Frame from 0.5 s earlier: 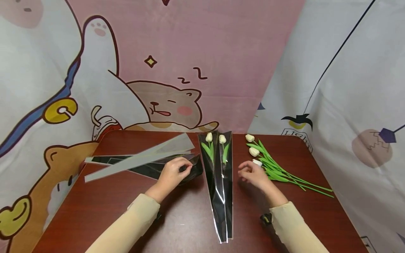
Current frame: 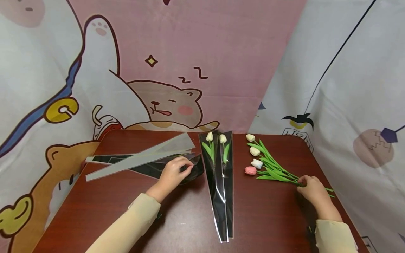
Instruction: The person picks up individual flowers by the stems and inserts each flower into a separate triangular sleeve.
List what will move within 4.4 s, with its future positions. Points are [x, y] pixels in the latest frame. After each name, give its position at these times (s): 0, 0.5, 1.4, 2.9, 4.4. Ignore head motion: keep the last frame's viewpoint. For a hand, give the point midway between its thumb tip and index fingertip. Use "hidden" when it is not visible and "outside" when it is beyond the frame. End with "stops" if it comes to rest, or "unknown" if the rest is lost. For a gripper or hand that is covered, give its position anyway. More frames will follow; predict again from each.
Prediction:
pink tulip: [278, 178] [278, 178] [274, 173] [272, 147] [238, 150]
right hand: [302, 185] [309, 187] [305, 186] [240, 157] [213, 161]

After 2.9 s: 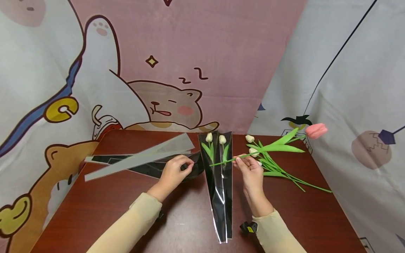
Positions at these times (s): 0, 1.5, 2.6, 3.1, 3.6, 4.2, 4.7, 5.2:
pink tulip: [272, 148] [238, 151] [226, 154] [225, 154] [219, 156] [216, 154] [215, 154] [215, 160]
left hand: [195, 165] [201, 164] [202, 162] stops
right hand: [240, 158] [213, 161] [209, 162] [212, 159] [208, 161] [210, 158] [221, 152] [233, 152]

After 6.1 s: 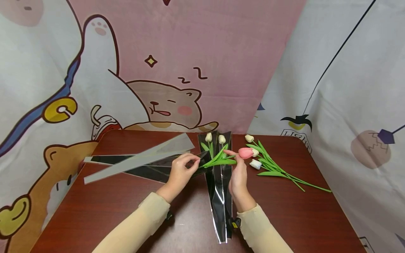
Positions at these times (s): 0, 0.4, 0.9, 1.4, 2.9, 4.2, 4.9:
pink tulip: [214, 162] [211, 160] [204, 163] [205, 163] [198, 166] [172, 167] [171, 167]
right hand: [233, 153] [234, 151] [222, 157] [224, 158] [223, 164] [213, 169] [209, 169]

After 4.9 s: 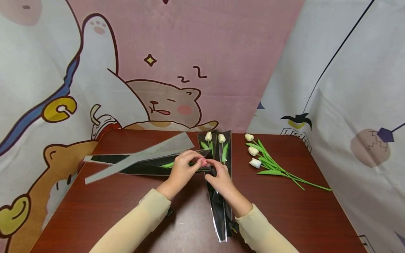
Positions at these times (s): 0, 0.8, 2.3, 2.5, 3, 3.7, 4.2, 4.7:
pink tulip: [171, 166] [170, 167] [171, 168] [171, 169] [171, 168] [186, 165] [195, 151] [201, 143]
black triangular flower sleeve: [158, 166] [159, 167] [159, 167] [159, 167] [161, 166] [178, 167] [189, 155] [199, 150]
left hand: [205, 160] [206, 165] [206, 163] [208, 166] [209, 167] [190, 154] [195, 143] [195, 134]
right hand: [209, 168] [208, 170] [211, 180] [211, 175] [212, 176] [221, 165] [229, 144] [209, 156]

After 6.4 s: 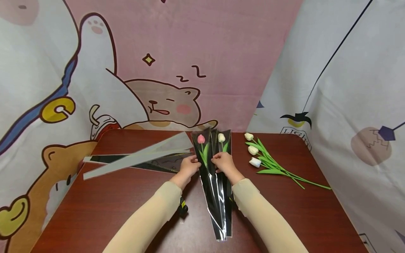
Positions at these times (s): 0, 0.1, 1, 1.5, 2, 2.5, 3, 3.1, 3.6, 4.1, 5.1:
left hand: [200, 160] [201, 160] [192, 154] [189, 161] [189, 165] [188, 168] [188, 168] [189, 167] [191, 166] [194, 169] [197, 168]
right hand: [214, 160] [214, 160] [216, 156] [198, 163] [197, 163] [196, 166] [194, 166] [194, 165] [199, 163] [200, 170] [200, 173]

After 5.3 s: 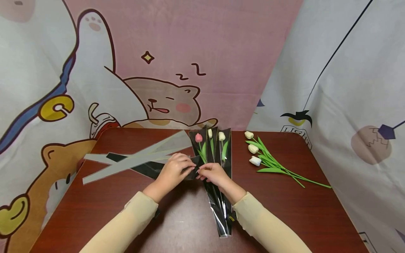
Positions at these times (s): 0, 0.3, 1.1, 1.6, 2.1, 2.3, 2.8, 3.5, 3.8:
cream tulip: [277, 166] [277, 166] [277, 166] [274, 163] [274, 162] [274, 161] [274, 163] [274, 151] [270, 140]
right hand: [200, 172] [204, 171] [281, 167] [287, 168] [286, 165] [286, 164] [293, 170] [291, 163] [281, 152]

